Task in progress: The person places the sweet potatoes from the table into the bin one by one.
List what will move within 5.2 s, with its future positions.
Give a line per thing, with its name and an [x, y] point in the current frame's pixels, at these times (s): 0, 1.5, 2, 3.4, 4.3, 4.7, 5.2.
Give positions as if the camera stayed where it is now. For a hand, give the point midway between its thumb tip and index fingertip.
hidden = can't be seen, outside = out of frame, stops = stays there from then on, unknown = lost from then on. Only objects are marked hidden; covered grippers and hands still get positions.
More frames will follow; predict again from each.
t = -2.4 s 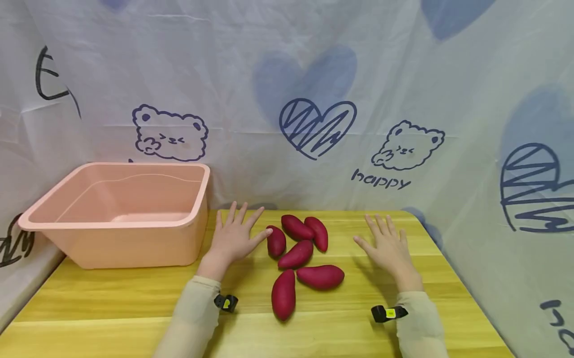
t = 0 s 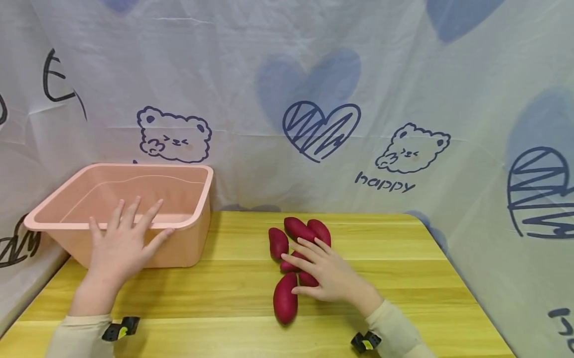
purple-red sweet potato: [285, 298] [285, 298] [282, 299] [264, 283] [243, 253] [233, 234] [214, 213]
right hand: [285, 269] [280, 295] [280, 295] [262, 278] [240, 251] [231, 232] [212, 212]

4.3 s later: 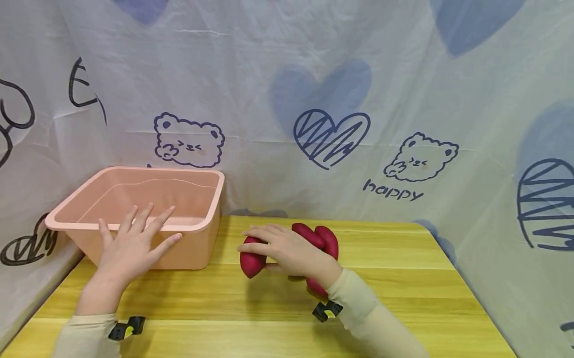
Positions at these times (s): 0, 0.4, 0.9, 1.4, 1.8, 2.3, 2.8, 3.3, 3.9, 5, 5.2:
purple-red sweet potato: [254, 256] [244, 237] [227, 215] [203, 198] [189, 188] [187, 179] [190, 186] [192, 188] [192, 188] [196, 223] [196, 223]
right hand: [250, 254] [242, 235] [225, 215] [204, 199] [190, 188] [185, 180] [186, 185] [190, 187] stops

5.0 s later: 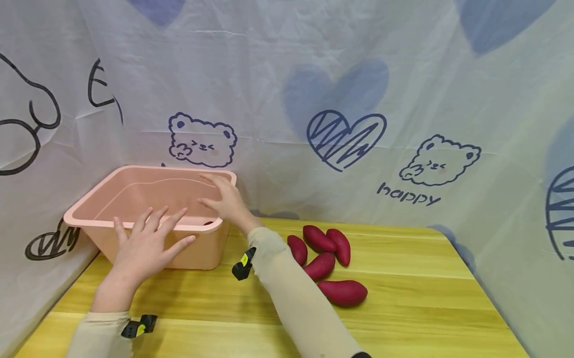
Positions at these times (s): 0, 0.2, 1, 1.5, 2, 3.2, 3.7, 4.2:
right hand: [202, 186] [204, 187] [218, 202] [241, 217] [271, 228] [316, 272] [322, 284] [326, 288]

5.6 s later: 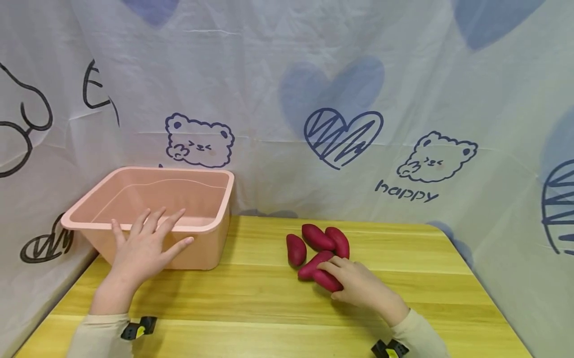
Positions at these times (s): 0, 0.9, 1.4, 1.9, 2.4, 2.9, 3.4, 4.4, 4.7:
purple-red sweet potato: [333, 281] [309, 260] [292, 243] [275, 229] [257, 215] [234, 202] [214, 193] [189, 178] [193, 183]
right hand: [320, 276] [299, 256] [282, 240] [266, 226] [249, 214] [230, 200] [212, 192] [188, 176] [190, 181]

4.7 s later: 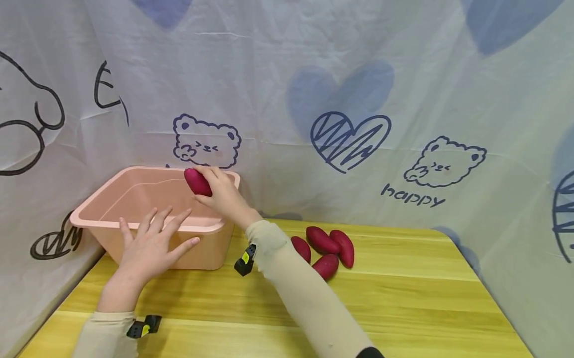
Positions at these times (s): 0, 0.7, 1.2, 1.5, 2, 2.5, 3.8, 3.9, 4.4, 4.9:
purple-red sweet potato: [200, 184] [202, 191] [207, 209] [200, 222] stops
right hand: [197, 181] [200, 188] [200, 187] [200, 187] [202, 186] [210, 190] [258, 222] [264, 225] [288, 243] [303, 259]

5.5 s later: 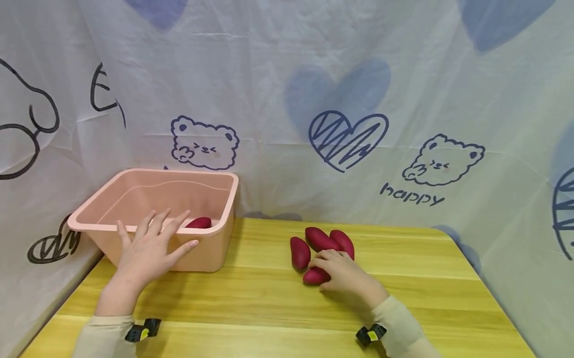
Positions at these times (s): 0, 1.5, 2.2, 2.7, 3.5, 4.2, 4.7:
purple-red sweet potato: [321, 272] [315, 267] [307, 251] [299, 243] [269, 226] [251, 207] [237, 195]
right hand: [310, 272] [306, 263] [296, 250] [287, 244] [263, 223] [247, 203] [236, 190]

